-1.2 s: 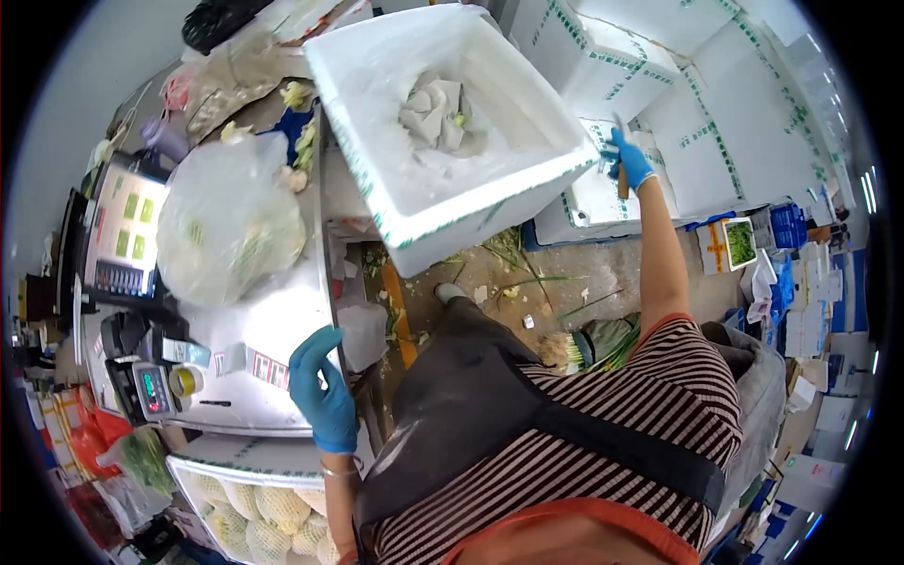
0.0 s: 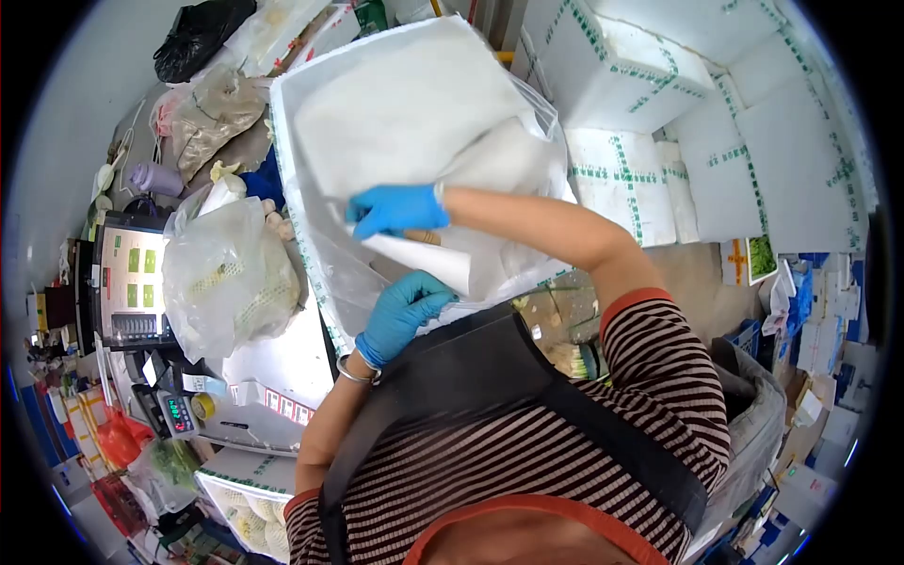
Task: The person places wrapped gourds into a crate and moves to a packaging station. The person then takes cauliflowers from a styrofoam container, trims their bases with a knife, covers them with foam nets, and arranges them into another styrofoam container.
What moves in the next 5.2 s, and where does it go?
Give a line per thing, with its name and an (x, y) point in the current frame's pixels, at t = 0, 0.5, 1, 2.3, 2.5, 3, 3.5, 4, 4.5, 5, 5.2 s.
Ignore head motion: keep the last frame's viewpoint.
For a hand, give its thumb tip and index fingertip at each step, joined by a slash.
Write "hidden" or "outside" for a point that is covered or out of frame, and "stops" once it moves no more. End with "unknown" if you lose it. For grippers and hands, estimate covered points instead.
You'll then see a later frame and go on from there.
white styrofoam box with green-printed tape: (417, 184) (417, 184) (408, 181) (426, 189) (456, 188) (491, 225) (500, 187) (560, 309) (632, 346) (602, 400) (600, 430)
large translucent plastic liner bag: (431, 191) (387, 222) (356, 267) (418, 193) (414, 164) (643, 229) (680, 448) outside outside outside outside
small wooden-handled knife: (415, 234) hidden hidden hidden (595, 34) hidden hidden hidden hidden hidden hidden
left hand: (442, 299)/(444, 301) (249, 295)/(256, 290) (322, 272)/(319, 244) (416, 330)/(406, 309) (382, 333)/(378, 331) (414, 339)/(415, 331) (455, 361)/(452, 336) (562, 415)/(528, 378) (624, 443)/(613, 419) (646, 444)/(631, 431) (641, 469)/(626, 458)
right hand: (357, 231)/(354, 226) (502, 82)/(522, 63) (341, 246)/(348, 231) (425, 155)/(410, 148) (494, 86)/(480, 70) unknown

